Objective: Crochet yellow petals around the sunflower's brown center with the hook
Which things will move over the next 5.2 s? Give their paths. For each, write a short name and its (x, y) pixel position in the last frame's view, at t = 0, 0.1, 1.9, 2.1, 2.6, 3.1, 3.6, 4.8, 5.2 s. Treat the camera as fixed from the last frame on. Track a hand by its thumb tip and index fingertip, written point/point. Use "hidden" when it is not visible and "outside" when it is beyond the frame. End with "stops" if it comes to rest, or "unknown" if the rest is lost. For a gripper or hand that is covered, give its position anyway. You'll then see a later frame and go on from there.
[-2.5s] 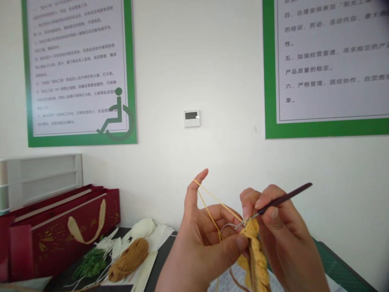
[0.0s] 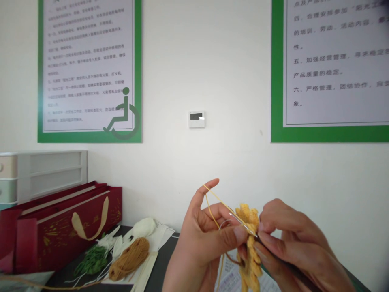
dark-handled crochet hook: (281, 261) (268, 251) hidden (313, 240) (300, 217) (299, 215) (286, 215) (282, 211) (284, 219)
crocheted sunflower with yellow yarn: (249, 247) (246, 241) (260, 249) (264, 256) (255, 261) (262, 261) (263, 270) (255, 272) (252, 262)
left hand: (253, 229)/(214, 182) (256, 227)/(209, 180) (263, 240)/(220, 180) (259, 259)/(233, 182) (248, 254)/(235, 182) (265, 253)/(225, 180) (272, 280)/(236, 182) (268, 279)/(237, 185) (256, 231)/(198, 171)

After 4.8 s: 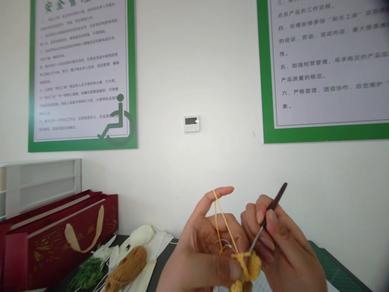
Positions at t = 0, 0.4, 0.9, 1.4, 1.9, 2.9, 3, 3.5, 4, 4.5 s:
dark-handled crochet hook: (270, 212) (272, 219) (269, 260) (272, 225) (277, 214) (278, 211) (285, 213) (307, 251) (246, 239) (251, 242)
crocheted sunflower with yellow yarn: (246, 272) (243, 262) (237, 246) (250, 259) (253, 258) (243, 261) (243, 262) (244, 259) (241, 257) (239, 252)
left hand: (256, 276)/(230, 188) (246, 232)/(193, 176) (238, 219)/(189, 178) (245, 226)/(197, 180) (240, 223)/(192, 178) (240, 221)/(203, 181) (240, 221)/(205, 182) (240, 219)/(210, 183) (242, 220)/(209, 185) (245, 221)/(202, 182)
right hand: (270, 208)/(260, 228) (251, 219)/(253, 234) (242, 227)/(238, 230) (252, 224)/(251, 222) (263, 217)/(260, 218) (269, 217)/(262, 220) (273, 221)/(265, 221) (270, 237)/(264, 237) (253, 244)/(254, 253) (253, 233)/(250, 246)

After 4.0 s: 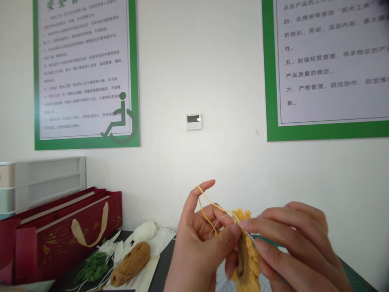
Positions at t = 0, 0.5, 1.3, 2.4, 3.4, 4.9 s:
dark-handled crochet hook: (250, 237) (256, 239) (245, 232) (286, 247) (277, 247) (295, 247)
crocheted sunflower with yellow yarn: (246, 255) (244, 249) (246, 257) (261, 253) (254, 256) (255, 253)
left hand: (247, 218)/(212, 183) (250, 218)/(205, 180) (228, 214)/(224, 178) (274, 246)/(228, 178) (263, 233)/(222, 181) (246, 217)/(183, 175)
right hand: (258, 241)/(259, 251) (258, 231)/(255, 243) (258, 237)/(247, 240) (260, 225)/(260, 227) (257, 229)/(256, 229) (256, 230)/(257, 230)

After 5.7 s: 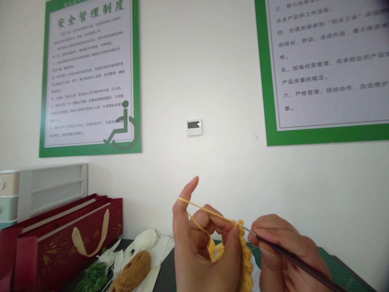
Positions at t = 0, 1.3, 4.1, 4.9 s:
dark-handled crochet hook: (292, 259) (253, 212) (302, 256) (266, 213)
left hand: (237, 221)/(191, 180) (247, 219)/(189, 177) (239, 219)/(173, 179) (245, 221)/(184, 177)
right hand: (262, 238)/(259, 235) (250, 205)/(249, 232) (283, 241)/(274, 234) (258, 205)/(255, 230)

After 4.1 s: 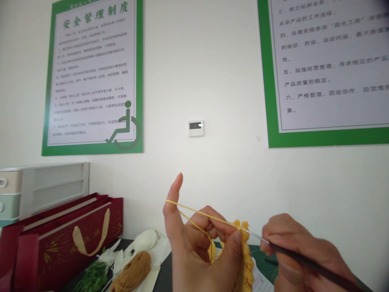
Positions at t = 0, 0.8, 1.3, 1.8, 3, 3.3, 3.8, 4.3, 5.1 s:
dark-handled crochet hook: (304, 261) (267, 216) (269, 221) (301, 266) (280, 221) (280, 221) (286, 219) (280, 226) (282, 228)
crocheted sunflower with yellow yarn: (242, 260) (248, 263) (249, 265) (259, 266) (254, 265) (255, 264) (254, 267) stops
left hand: (239, 221)/(174, 180) (245, 224)/(185, 178) (244, 228)/(183, 179) (255, 245)/(222, 189) (246, 226)/(195, 182) (245, 226)/(195, 182) (248, 230)/(198, 182) (245, 228)/(195, 180) (246, 227)/(197, 182)
right hand: (284, 245)/(275, 238) (259, 208)/(256, 234) (259, 218)/(253, 229) (284, 249)/(283, 245) (262, 213)/(255, 223) (264, 213)/(256, 223) (271, 213)/(261, 224) (251, 219)/(250, 222) (249, 225)/(251, 223)

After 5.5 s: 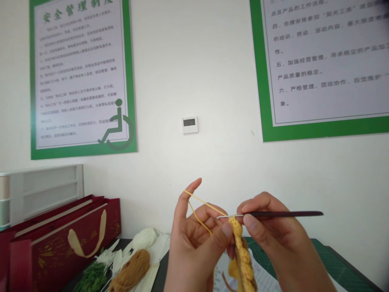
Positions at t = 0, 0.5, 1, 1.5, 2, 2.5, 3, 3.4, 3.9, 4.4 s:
dark-handled crochet hook: (272, 214) (281, 235) (283, 236) (281, 214) (315, 225) (311, 221) (312, 222) (312, 223) (272, 209) (251, 211)
left hand: (236, 219)/(194, 181) (236, 218)/(196, 182) (238, 223)/(202, 183) (239, 221)/(193, 182) (237, 220)/(191, 180) (238, 220)/(189, 180) (237, 219)/(187, 179) (238, 219)/(186, 179) (238, 221)/(173, 179) (241, 220)/(158, 180)
right hand: (244, 216)/(242, 217) (240, 219)/(243, 221) (243, 221)/(246, 223) (256, 210)/(252, 219) (272, 212)/(268, 228) (273, 211)/(269, 227) (272, 213)/(269, 229) (272, 212)/(269, 230) (259, 204)/(256, 228) (252, 202)/(247, 226)

